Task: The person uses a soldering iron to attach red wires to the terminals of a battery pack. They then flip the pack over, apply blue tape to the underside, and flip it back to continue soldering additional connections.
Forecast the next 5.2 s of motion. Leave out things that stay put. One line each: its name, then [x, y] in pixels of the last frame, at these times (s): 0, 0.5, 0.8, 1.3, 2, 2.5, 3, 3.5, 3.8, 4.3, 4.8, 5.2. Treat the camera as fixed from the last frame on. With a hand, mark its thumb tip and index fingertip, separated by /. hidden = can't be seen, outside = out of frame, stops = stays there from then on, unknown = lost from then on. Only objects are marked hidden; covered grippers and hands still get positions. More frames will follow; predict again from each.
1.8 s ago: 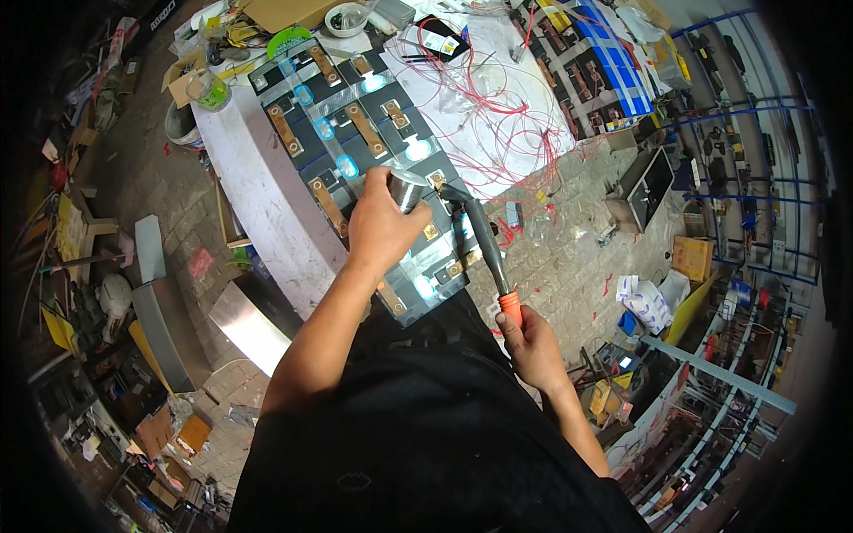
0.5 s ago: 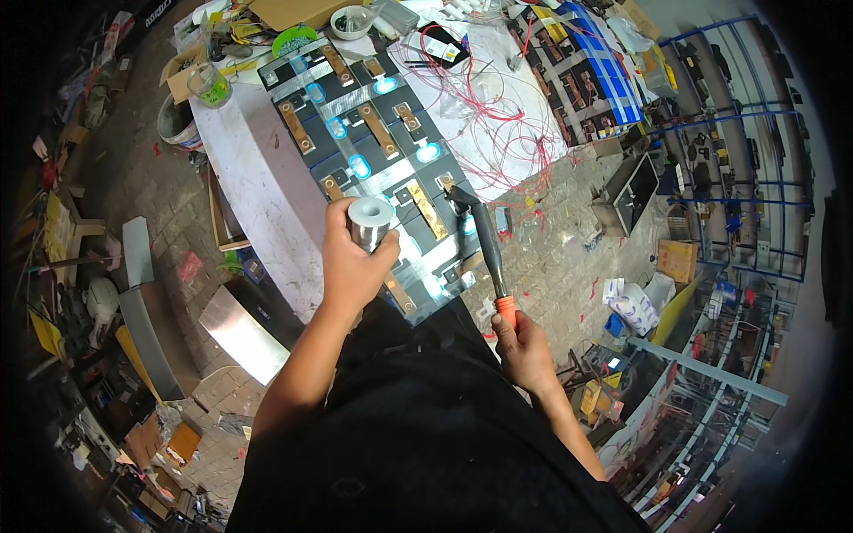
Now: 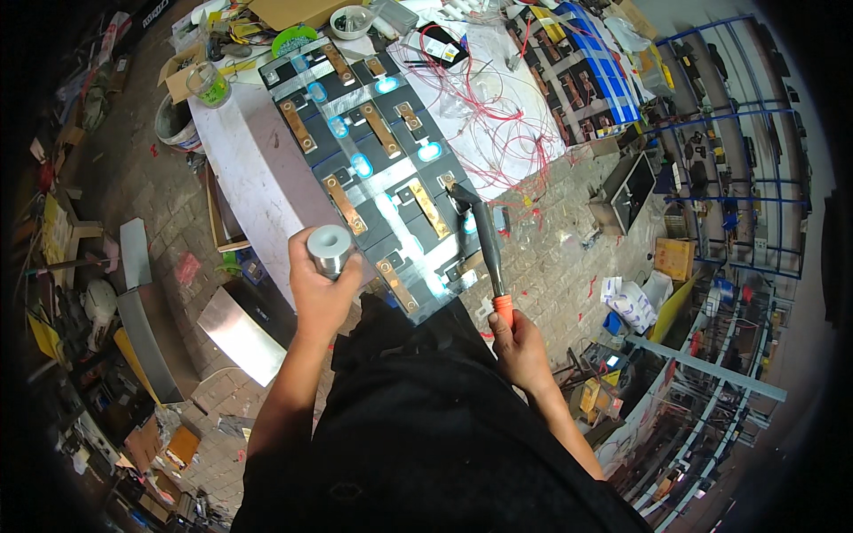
silver solder wire spool: [329, 251] [300, 275] [301, 275] [301, 277] [332, 267] [318, 271] [316, 275] [315, 274] [317, 271] [352, 226] [400, 193] [400, 193]
left hand: [354, 258]/[326, 234] [322, 279]/[297, 260] [321, 279]/[297, 260] [323, 279]/[300, 262] [332, 271]/[338, 256] [337, 272]/[325, 265] [327, 273]/[324, 261] [327, 283]/[324, 261] [334, 281]/[327, 257] [378, 234]/[358, 213] [421, 205]/[393, 184] [424, 204]/[394, 183]

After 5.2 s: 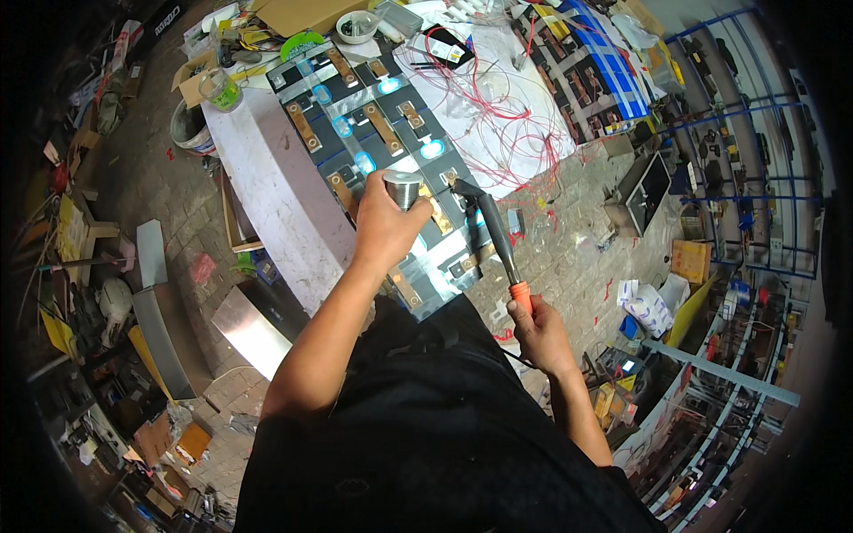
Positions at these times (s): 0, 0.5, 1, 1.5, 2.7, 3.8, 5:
silver solder wire spool: [403, 189] [403, 187] [360, 206] [312, 250] [291, 292] [313, 282] [419, 196]
left hand: [425, 199]/[397, 180] [425, 195]/[398, 178] [387, 209]/[364, 191] [338, 250]/[317, 235] [314, 290]/[296, 276] [339, 283]/[317, 266] [437, 208]/[409, 186]
right hand: [512, 304]/[514, 316] [511, 305]/[512, 316] [516, 299]/[514, 310] [520, 299]/[520, 312] [536, 290]/[534, 307] [528, 291]/[531, 308] [526, 292]/[531, 307]

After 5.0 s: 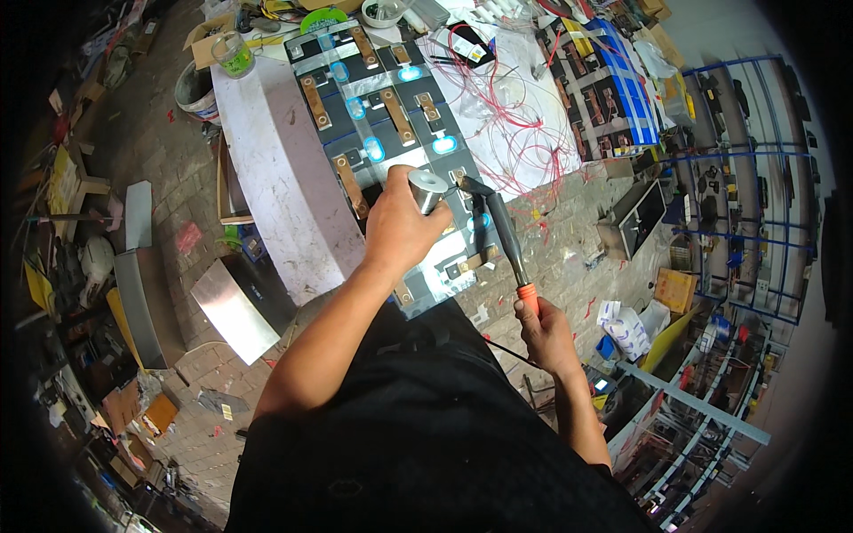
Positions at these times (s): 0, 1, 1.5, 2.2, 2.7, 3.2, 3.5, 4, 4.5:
silver solder wire spool: [425, 191] [392, 200] [274, 268] [286, 271] stops
left hand: [443, 205]/[416, 179] [413, 208]/[386, 183] [294, 262]/[274, 253] [306, 269]/[287, 258] [306, 269]/[286, 258] unknown

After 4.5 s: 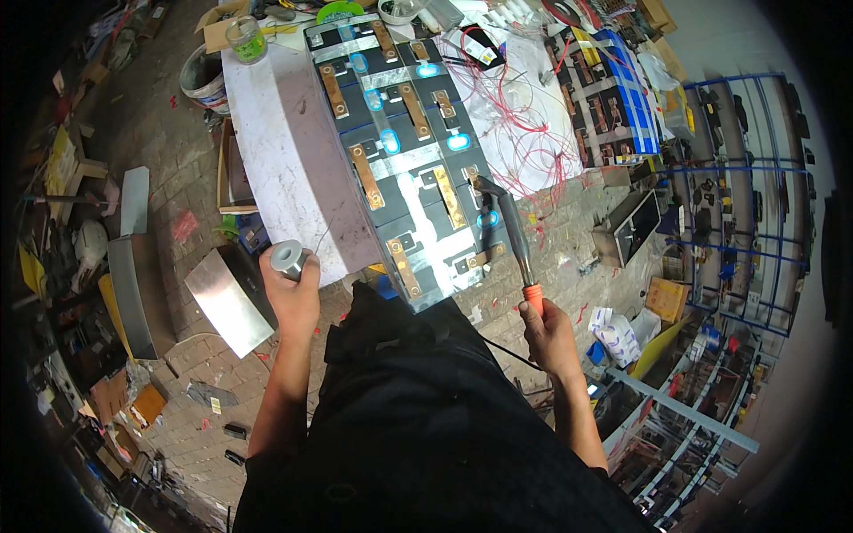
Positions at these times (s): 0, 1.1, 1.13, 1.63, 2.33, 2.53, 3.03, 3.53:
silver solder wire spool: [289, 260] [298, 260] [302, 261] [419, 282] [447, 267] stops
soldering iron with orange handle: [521, 252] [540, 283] [538, 285] [534, 301] [544, 284] stops
left hand: [311, 259]/[291, 248] [327, 265]/[308, 248] [331, 266]/[312, 248] [439, 290]/[419, 267] [466, 275]/[435, 253] stops
right hand: [524, 305]/[524, 318] [551, 332]/[539, 347] [550, 335]/[538, 351] [553, 341]/[552, 357] [568, 314]/[568, 324] stops

